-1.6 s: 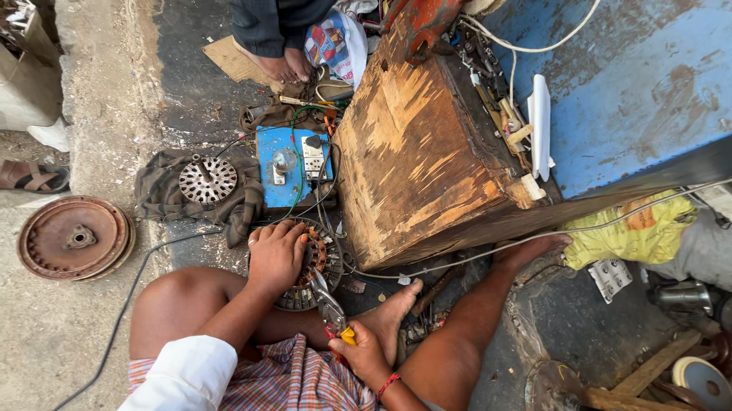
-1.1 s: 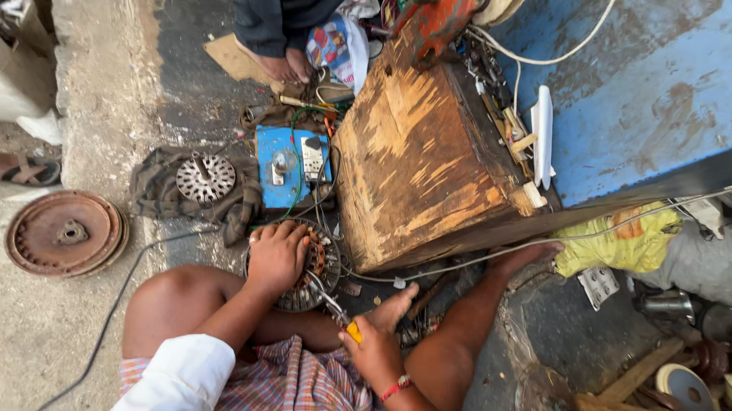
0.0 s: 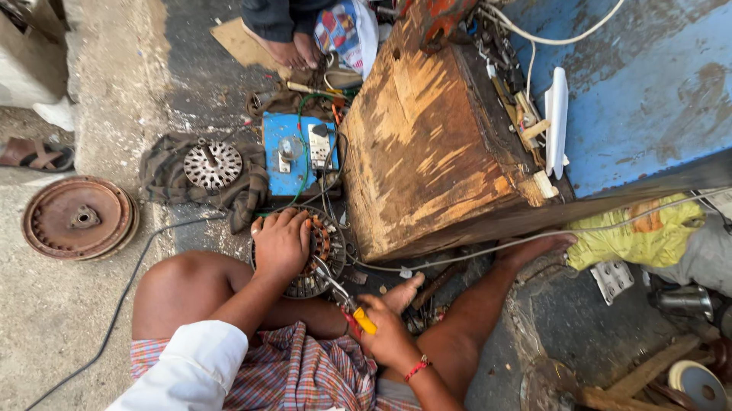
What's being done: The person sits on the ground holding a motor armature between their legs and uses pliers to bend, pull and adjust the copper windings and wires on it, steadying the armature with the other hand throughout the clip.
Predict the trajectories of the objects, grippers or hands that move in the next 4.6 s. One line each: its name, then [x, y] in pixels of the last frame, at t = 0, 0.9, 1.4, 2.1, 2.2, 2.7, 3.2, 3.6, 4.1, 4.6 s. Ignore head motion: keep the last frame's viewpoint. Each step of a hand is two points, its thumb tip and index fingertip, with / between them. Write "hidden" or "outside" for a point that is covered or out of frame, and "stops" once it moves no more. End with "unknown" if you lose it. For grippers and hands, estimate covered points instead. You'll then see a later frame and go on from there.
pliers with yellow and red handles: [350, 305] [357, 299] [350, 302] [351, 303] [354, 301] [360, 297] [367, 296] [372, 295] [375, 281] [359, 263]
right hand: [355, 332]/[354, 322] [360, 326]/[362, 314] [348, 325]/[353, 314] [364, 340]/[357, 330] [366, 333]/[361, 326] [376, 329]/[371, 323] [378, 330]/[374, 314] [370, 319]/[375, 310] [390, 302]/[395, 288] [388, 264]/[390, 261]

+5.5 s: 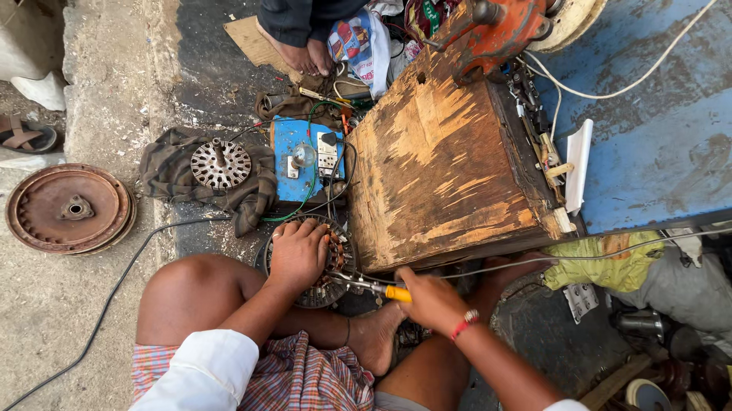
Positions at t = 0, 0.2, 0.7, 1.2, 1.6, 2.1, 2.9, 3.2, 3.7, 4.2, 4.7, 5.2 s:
pliers with yellow and red handles: [376, 288] [372, 307] [353, 321] [358, 314] [345, 312] [330, 333] [355, 322] [349, 322] [348, 310] [347, 309] [344, 313] [346, 304]
right hand: [390, 303]/[394, 277] [382, 330]/[390, 310] [367, 347]/[372, 338] [364, 336]/[367, 323] [346, 328]/[353, 322] [330, 365]/[322, 343] [358, 362]/[351, 335] [358, 359]/[349, 335] [355, 344]/[354, 328] [350, 337]/[345, 316] [359, 352]/[351, 317] [362, 334]/[354, 312]

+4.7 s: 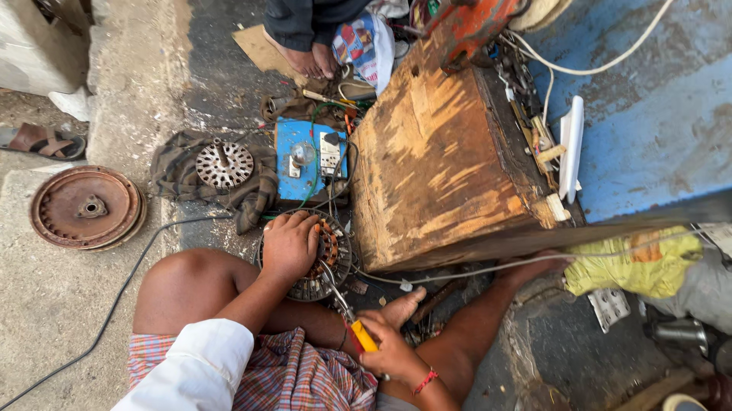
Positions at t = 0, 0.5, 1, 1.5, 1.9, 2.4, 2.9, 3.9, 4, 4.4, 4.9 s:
pliers with yellow and red handles: [348, 313] [349, 304] [353, 306] [356, 308] [356, 305] [359, 301] [361, 303] [368, 299] [370, 296] [370, 294] [362, 263]
left hand: [327, 213]/[325, 199] [331, 214]/[327, 196] [338, 263]/[350, 251] [330, 264]/[346, 250] [330, 263]/[345, 252] [334, 208]/[333, 199] [332, 208]/[332, 203] [330, 210]/[329, 202] [331, 211]/[329, 203] stops
right hand: [361, 353]/[354, 318] [364, 335]/[357, 312] [364, 333]/[358, 311] [362, 341]/[360, 328] [375, 339]/[362, 321] [376, 340]/[370, 327] [376, 333]/[367, 328] [383, 326]/[391, 322] [384, 322]/[398, 321] [373, 321]/[395, 312] [392, 281]/[401, 269]

